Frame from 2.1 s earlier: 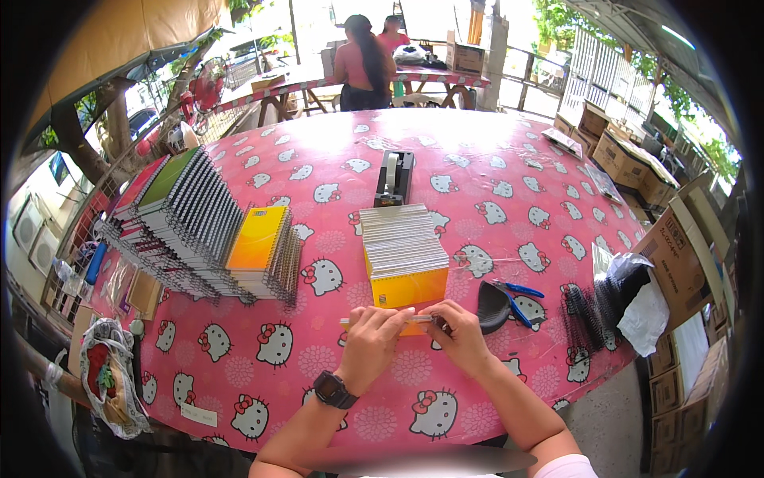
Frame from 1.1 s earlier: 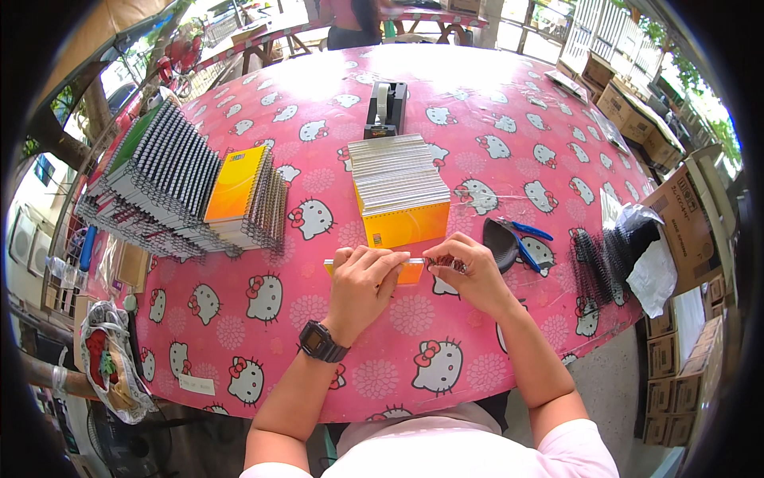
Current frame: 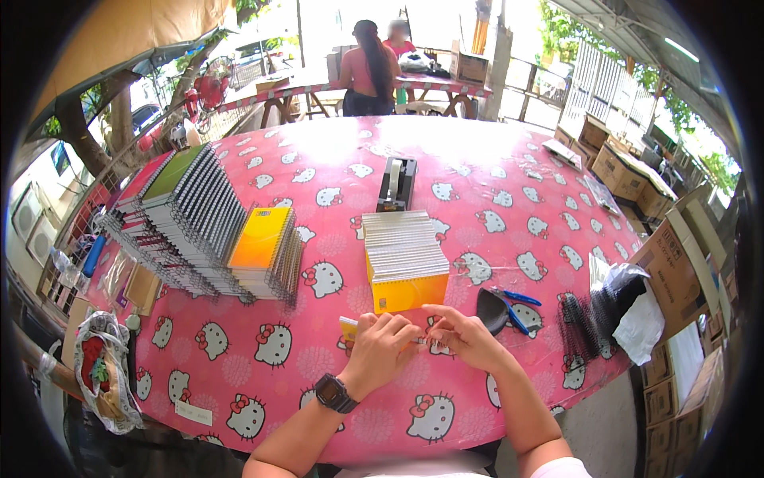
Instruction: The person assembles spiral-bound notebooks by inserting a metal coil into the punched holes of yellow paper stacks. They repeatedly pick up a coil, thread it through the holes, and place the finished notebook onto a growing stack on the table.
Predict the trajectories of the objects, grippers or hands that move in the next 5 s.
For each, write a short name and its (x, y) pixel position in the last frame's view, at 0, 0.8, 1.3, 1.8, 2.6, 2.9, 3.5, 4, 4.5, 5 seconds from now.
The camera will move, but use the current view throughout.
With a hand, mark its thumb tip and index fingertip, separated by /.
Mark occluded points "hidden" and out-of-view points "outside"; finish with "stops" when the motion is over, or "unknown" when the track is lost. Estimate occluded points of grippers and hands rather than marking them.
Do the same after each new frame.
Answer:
yellow notebook: (382, 333) (390, 344) (398, 348) (399, 348) (409, 365) (409, 355) (416, 362) (418, 357) (406, 303) (413, 310)
black rubber pad: (491, 311) (470, 329) (457, 340) (436, 342) (426, 334) (434, 336) (429, 334) (462, 324) (453, 333) (453, 333)
black spiral coil: (442, 344) (456, 360) (456, 364) (445, 367) (424, 368) (436, 360) (431, 365) (427, 347) (418, 268) (423, 271)
left hand: (419, 346)/(418, 334) (409, 351)/(399, 340) (415, 354)/(412, 336) (414, 354)/(409, 305) (381, 339)/(384, 325) (384, 343)/(388, 331) (387, 345)/(393, 330) (392, 332)/(402, 322) (398, 262)/(398, 250) (418, 271)/(417, 256)
right hand: (434, 340)/(428, 308) (486, 340)/(460, 328) (462, 348)/(443, 340) (450, 339)/(434, 332) (445, 331)/(429, 328) (454, 327)/(436, 330) (440, 336)/(429, 333) (452, 335)/(460, 307) (413, 271)/(414, 247) (426, 274)/(431, 260)

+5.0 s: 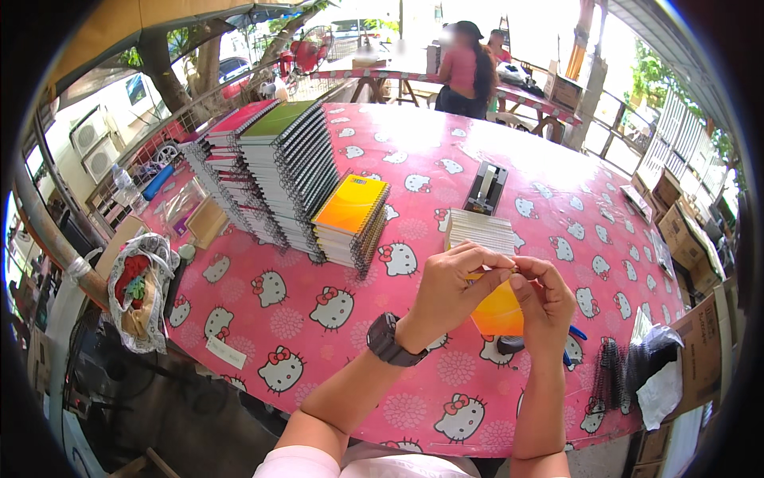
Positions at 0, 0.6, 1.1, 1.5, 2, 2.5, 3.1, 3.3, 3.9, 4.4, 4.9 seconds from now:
yellow notebook: (498, 305) (486, 265) (349, 202) stops
yellow notebook: (480, 294) (480, 294) (480, 294) (475, 293) (455, 317) (453, 315) (451, 319) (453, 321) (452, 320) (449, 322) (449, 326)
black rubber pad: (510, 344) (510, 344) (510, 344) (510, 344) (510, 344) (510, 344) (510, 344) (510, 344) (510, 344) (510, 344) (513, 328)
black spiral coil: (513, 272) (494, 241) (373, 209) (379, 197) (372, 205) stops
black spiral coil: hidden hidden hidden hidden hidden (604, 360) (524, 324) (511, 330) (506, 341) (504, 343) (511, 361)
left hand: (504, 273)/(507, 259) (444, 220)/(433, 201) (334, 214)/(312, 194) (386, 228)/(384, 208) (448, 315)/(464, 305) (446, 318)/(463, 305) (464, 321)/(462, 317) (465, 321)/(463, 316) (465, 322)/(463, 317) (475, 333)/(481, 322) (480, 341)/(486, 323)
right hand: (509, 277)/(515, 266) (533, 261)/(539, 242) (538, 263)/(543, 246) (487, 284)/(492, 269) (477, 332)/(485, 313) (598, 367)/(604, 367) (512, 324)/(512, 311) (500, 330)/(499, 317) (493, 334)/(488, 327) (495, 328)/(495, 305) (509, 360)/(512, 322)

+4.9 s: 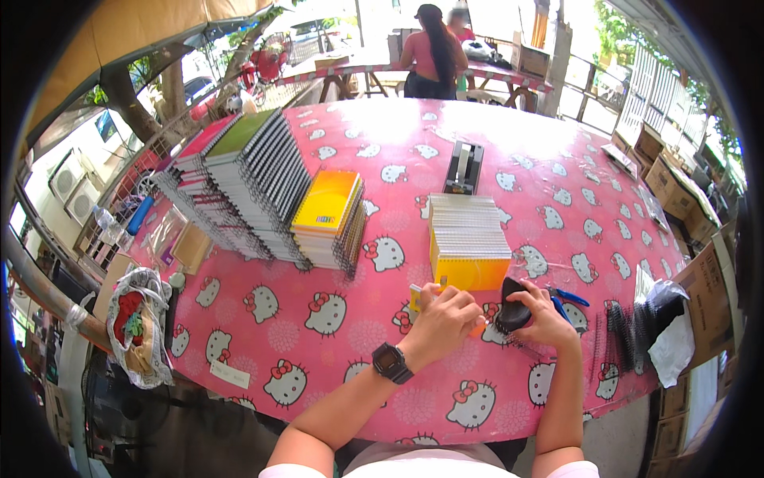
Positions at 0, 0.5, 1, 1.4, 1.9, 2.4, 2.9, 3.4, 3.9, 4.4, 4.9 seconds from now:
yellow notebook: (448, 314) (453, 319) (456, 322) (463, 324) (479, 326) (461, 316) (468, 320) (473, 330) (484, 329) (487, 340) (485, 329)
black rubber pad: (513, 307) (506, 314) (522, 313) (510, 309) (498, 313) (522, 295) (515, 302) (509, 305) (525, 306) stops
black spiral coil: (516, 341) (511, 345) (507, 343) (496, 342) (458, 356) (497, 338) (492, 331) (487, 337) (482, 317) (475, 322) (481, 311)
left hand: (481, 325)/(485, 305) (463, 326)/(458, 315) (464, 329)/(468, 310) (464, 332)/(473, 287) (456, 324)/(461, 283) (452, 323)/(473, 295) (454, 311)/(448, 282) (457, 320)/(452, 303) (459, 308)/(454, 294) (464, 312)/(465, 300) (465, 304)/(465, 296)
right hand: (515, 339)/(512, 300) (530, 328)/(498, 315) (508, 332)/(497, 308) (504, 324)/(498, 309) (493, 318)/(493, 307) (550, 282)/(513, 291) (524, 305)/(505, 303) (509, 307)/(499, 305) (490, 318)/(505, 292) (456, 339)/(480, 292) (480, 312)/(484, 297)

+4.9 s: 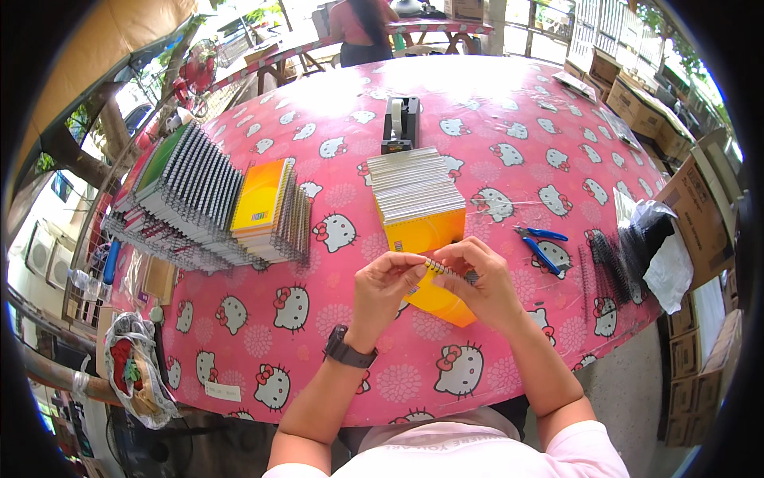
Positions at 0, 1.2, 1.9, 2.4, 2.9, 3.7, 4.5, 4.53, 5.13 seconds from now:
yellow notebook: (438, 296) (300, 216) (253, 179) (255, 199) stops
yellow notebook: (426, 231) (426, 231) (426, 231) (431, 225) (408, 275) (401, 276) (403, 285) (402, 284) (423, 301)
black rubber pad: (470, 275) (496, 274) (482, 276) (477, 275) (470, 277) (470, 277) (470, 277) (470, 277) (486, 282)
black spiral coil: (443, 271) (303, 207) (289, 200) (278, 196) stops
black spiral coil: hidden hidden hidden hidden (585, 263) (465, 267) (478, 296) (480, 296) (497, 320)
left hand: (421, 269)/(420, 259) (275, 138)/(278, 147) (315, 177)/(303, 151) (422, 207)/(423, 204) (405, 273)/(427, 259) (408, 272)/(425, 263) (444, 292)/(442, 276) (444, 291)/(441, 277) (437, 307)/(428, 298)
right hand: (438, 274)/(439, 257) (461, 272)/(465, 236) (461, 262)/(465, 244) (473, 269)/(480, 238) (572, 257)/(579, 257) (456, 268)/(450, 256) (464, 261)/(454, 236) (467, 253)/(459, 227) (512, 282)/(475, 280)

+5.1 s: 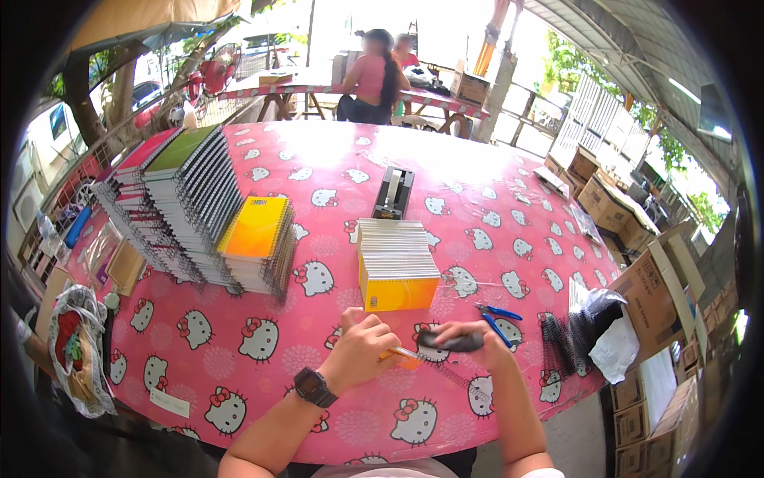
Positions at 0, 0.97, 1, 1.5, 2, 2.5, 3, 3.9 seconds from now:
yellow notebook: (388, 351) (383, 346) (380, 344) (391, 350) (395, 354) (410, 351) (416, 360) (252, 213)
black rubber pad: (451, 341) (416, 334) (408, 337) (404, 329) (402, 326) (467, 321) (467, 321) (442, 318)
black spiral coil: (454, 376) (425, 363) (422, 362) (412, 352) (401, 342) (408, 325) (403, 330) (273, 219)
left hand: (399, 359)/(393, 350) (373, 342)/(362, 304) (369, 341)/(361, 307) (365, 333)/(368, 315) (368, 334)/(374, 318) (391, 325)/(393, 314) (402, 331)/(399, 320) (229, 234)/(221, 221)
right hand: (475, 342)/(440, 339) (418, 336)/(407, 328) (408, 340)/(399, 329) (407, 322)/(399, 321) (397, 331)/(397, 320) (399, 338)/(408, 313) (408, 333)/(412, 325) (426, 339)/(431, 309)

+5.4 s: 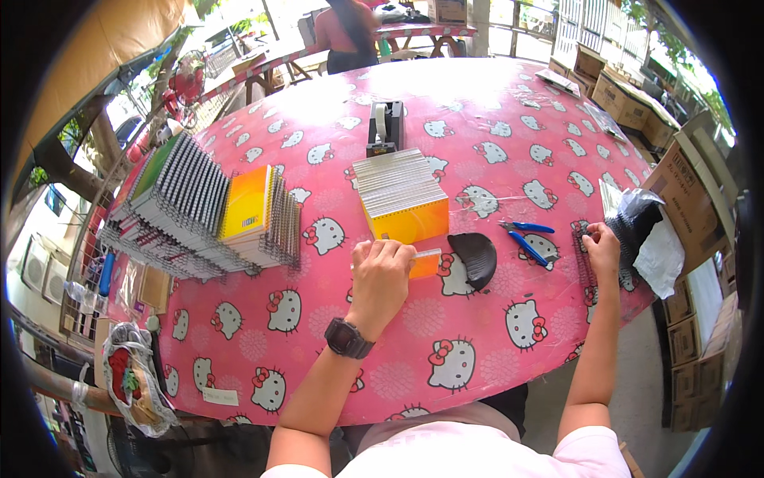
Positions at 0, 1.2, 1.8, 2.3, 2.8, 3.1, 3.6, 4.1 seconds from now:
yellow notebook: (400, 265) (396, 274) (400, 283) (411, 286) (413, 283) (410, 286) (409, 285) (417, 289)
black rubber pad: (474, 259) (474, 259) (461, 259) (455, 276) (449, 270) (444, 267) (428, 262) (426, 262)
black spiral coil: (584, 257) (464, 275) (474, 293) (472, 302) (466, 292) (456, 297) (438, 290) (437, 292)
left hand: (410, 259)/(412, 254) (432, 270)/(430, 255) (444, 293)/(432, 282) (424, 291)/(416, 284) (426, 288)/(418, 234) (415, 281)/(398, 232) (388, 277)/(382, 258) (390, 273)/(390, 252)
right hand: (586, 239)/(590, 230) (455, 272)/(445, 259) (468, 289)/(459, 248) (479, 272)/(447, 273) (465, 268)/(444, 269) (447, 268)/(442, 262) (426, 267)/(430, 258) (433, 265)/(425, 265)

